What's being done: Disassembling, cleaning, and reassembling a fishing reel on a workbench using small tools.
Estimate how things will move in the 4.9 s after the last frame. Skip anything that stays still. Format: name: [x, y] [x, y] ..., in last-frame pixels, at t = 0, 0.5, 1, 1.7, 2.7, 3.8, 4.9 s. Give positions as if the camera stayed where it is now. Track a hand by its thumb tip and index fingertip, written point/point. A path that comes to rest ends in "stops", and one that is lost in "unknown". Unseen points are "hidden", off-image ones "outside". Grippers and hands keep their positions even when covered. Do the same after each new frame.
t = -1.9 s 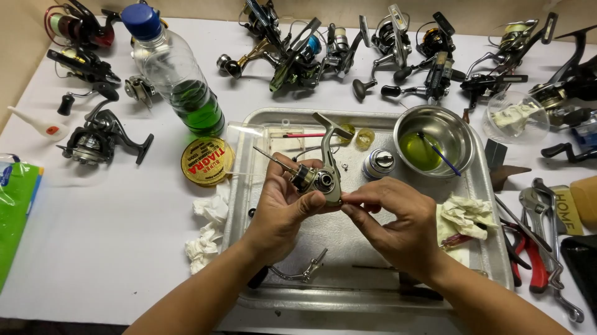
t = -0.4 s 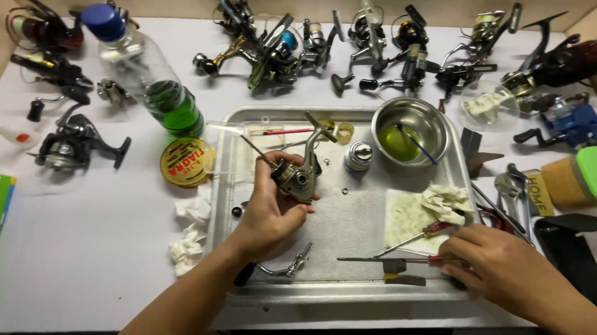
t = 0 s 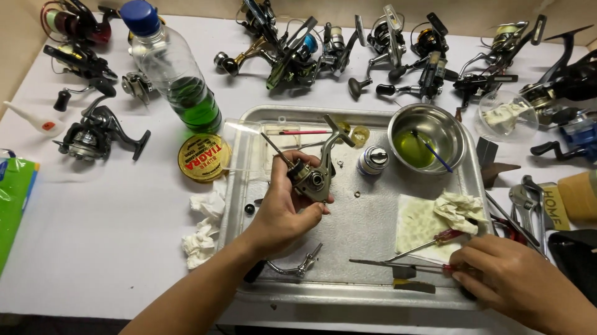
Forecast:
long screwdriver with clear and red handle: [422, 266] [442, 267] [469, 241] [416, 217] [405, 219] [405, 223] [399, 228]
left hand: [323, 206]/[311, 166] [324, 206]/[311, 166] [323, 206]/[311, 166] [315, 201]/[302, 162] [315, 199]/[302, 162] [317, 201]/[301, 162] [312, 184]/[300, 162]
right hand: [457, 277]/[453, 267] [481, 269]/[468, 266] [514, 251]/[514, 239] [445, 229]/[461, 216] [429, 230]/[441, 222] [431, 241]/[444, 233] [410, 245]/[450, 251]

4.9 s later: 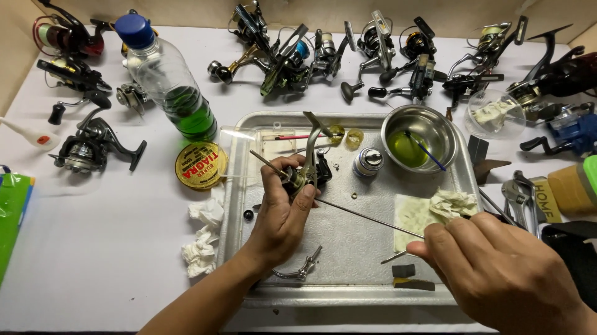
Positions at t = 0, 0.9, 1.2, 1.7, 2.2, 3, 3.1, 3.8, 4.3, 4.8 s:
silver fishing reel body: [300, 178] [310, 185] [312, 185] [295, 175] [317, 189] [355, 236] [354, 235] [345, 244] [340, 261] [340, 261]
long screwdriver with clear and red handle: [396, 228] [375, 225] [375, 226] [398, 239] [400, 265] [407, 269] stops
crumpled stained tissue: [452, 204] [452, 204] [452, 204] [452, 204] [452, 204] [448, 212] [449, 209] [475, 212] [389, 162] [393, 188]
left hand: [309, 188]/[296, 166] [313, 192]/[310, 175] [315, 197]/[307, 179] [294, 182]/[284, 164] [316, 200]/[311, 176] [369, 237]/[363, 220] [368, 236]/[361, 219] [358, 245]/[341, 215] [380, 182]/[388, 195] [408, 195]/[395, 202]
right hand: [407, 244]/[447, 248] [414, 245]/[392, 220] [412, 246]/[395, 223] [428, 246]/[415, 239] [423, 261]/[424, 252] [458, 222]/[449, 210] [461, 221]/[453, 210] [485, 230]/[480, 218] [397, 174]/[386, 153] [399, 196]/[396, 179]

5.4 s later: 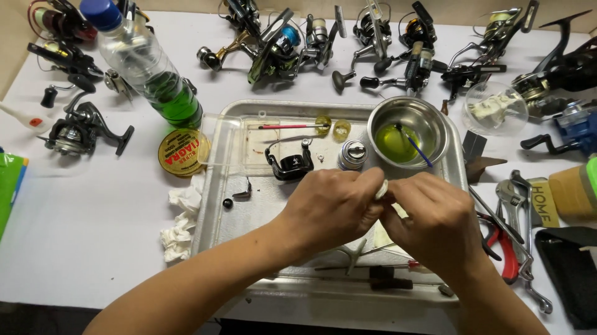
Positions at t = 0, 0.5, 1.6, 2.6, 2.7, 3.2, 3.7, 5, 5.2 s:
silver fishing reel body: [345, 253] [345, 253] [300, 240] [351, 168] [351, 170] [334, 187] [335, 181] [323, 179] [323, 181]
crumpled stained tissue: [382, 190] [385, 199] [412, 220] hidden hidden hidden hidden hidden hidden
left hand: [384, 201]/[363, 194] [330, 206]/[352, 207] [305, 265]/[296, 223] [335, 175]/[338, 162] [336, 181]/[333, 172] [330, 190]/[326, 178] [329, 184]/[329, 178] [320, 169]/[328, 173] [320, 171]/[328, 174]
right hand: [385, 191]/[394, 203] [392, 202]/[408, 203] [380, 237]/[384, 217] [382, 192]/[378, 179] [383, 189]/[380, 178] [370, 189]/[365, 184] [373, 185]/[368, 180] [367, 190]/[364, 183] [363, 192]/[361, 186]

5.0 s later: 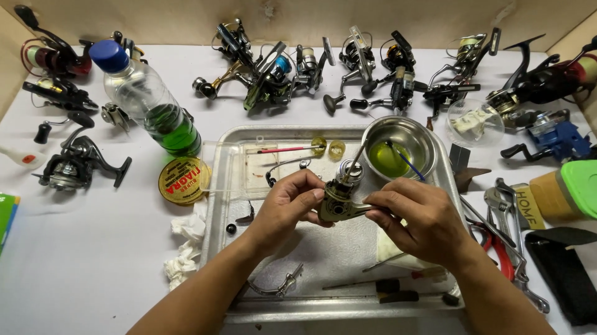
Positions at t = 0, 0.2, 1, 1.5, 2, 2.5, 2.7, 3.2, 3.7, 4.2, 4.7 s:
silver fishing reel body: [340, 204] [338, 204] [337, 204] [337, 203] [328, 198] [232, 126] [233, 125] [236, 127] [248, 130] [309, 160] [327, 174]
small dark curved reel cover: [246, 217] [246, 217] [246, 217] [246, 217] [246, 217] [246, 217] [246, 217] [246, 217] [262, 233] [359, 185] [356, 198]
left hand: [324, 190]/[330, 193] [323, 192]/[329, 194] [323, 191]/[327, 196] [331, 203]/[328, 193] [327, 203]/[320, 190] [223, 129]/[226, 122] [224, 127]/[226, 122] [225, 124]/[229, 125] [238, 131]/[242, 130] [296, 155]/[300, 163] [319, 174]/[322, 170]
right hand: [370, 208]/[365, 201] [367, 209]/[363, 204] [365, 208]/[360, 202] [362, 206]/[359, 201] [393, 205]/[406, 162] [357, 202]/[360, 196] [311, 225]/[311, 218] [248, 216]/[249, 212] [261, 231]/[259, 227] [370, 175]/[350, 183] [366, 189]/[355, 188]

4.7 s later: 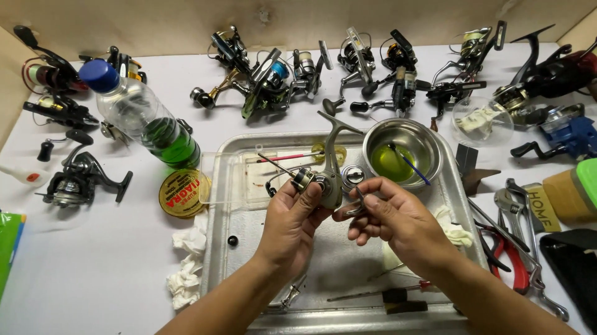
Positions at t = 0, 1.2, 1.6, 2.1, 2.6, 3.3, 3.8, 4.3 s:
silver fishing reel body: [326, 185] [332, 196] [333, 198] [333, 200] [332, 209] [332, 203] [260, 171] [226, 157]
small dark curved reel cover: [357, 207] [343, 219] [344, 220] [346, 221] hidden hidden hidden hidden
left hand: [317, 186]/[320, 181] [330, 206]/[323, 187] [330, 207]/[323, 188] [327, 206]/[326, 189] [335, 220]/[323, 201] [335, 224]/[338, 186] [278, 185]/[269, 166] [242, 167]/[232, 152]
right hand: [367, 199]/[356, 198] [350, 212]/[349, 207] [351, 212]/[356, 211] [342, 231]/[355, 205] [336, 235]/[349, 214] [341, 243]/[357, 217] [359, 206]/[354, 206] [343, 217]/[351, 211]

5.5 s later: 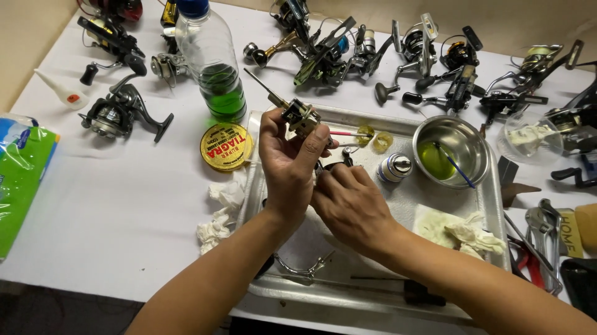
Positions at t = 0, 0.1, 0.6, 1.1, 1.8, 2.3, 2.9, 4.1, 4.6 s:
silver fishing reel body: [302, 120] [308, 123] [373, 176] [380, 189] [381, 187] [381, 189] [381, 187] [375, 185] [373, 183]
left hand: [324, 129]/[304, 118] [330, 132]/[310, 120] [397, 198]/[366, 180] [405, 211]/[373, 190] [406, 212]/[372, 190] [405, 214]/[371, 192] [408, 212]/[372, 191] [400, 205]/[367, 188] [400, 202]/[364, 185]
right hand: [319, 196]/[321, 198] [328, 199]/[334, 198] [429, 229]/[426, 228] [427, 227]/[421, 227] [402, 223]/[410, 224] [406, 226]/[405, 221] [404, 221]/[402, 215] [402, 220]/[400, 217] [466, 205]/[444, 198]

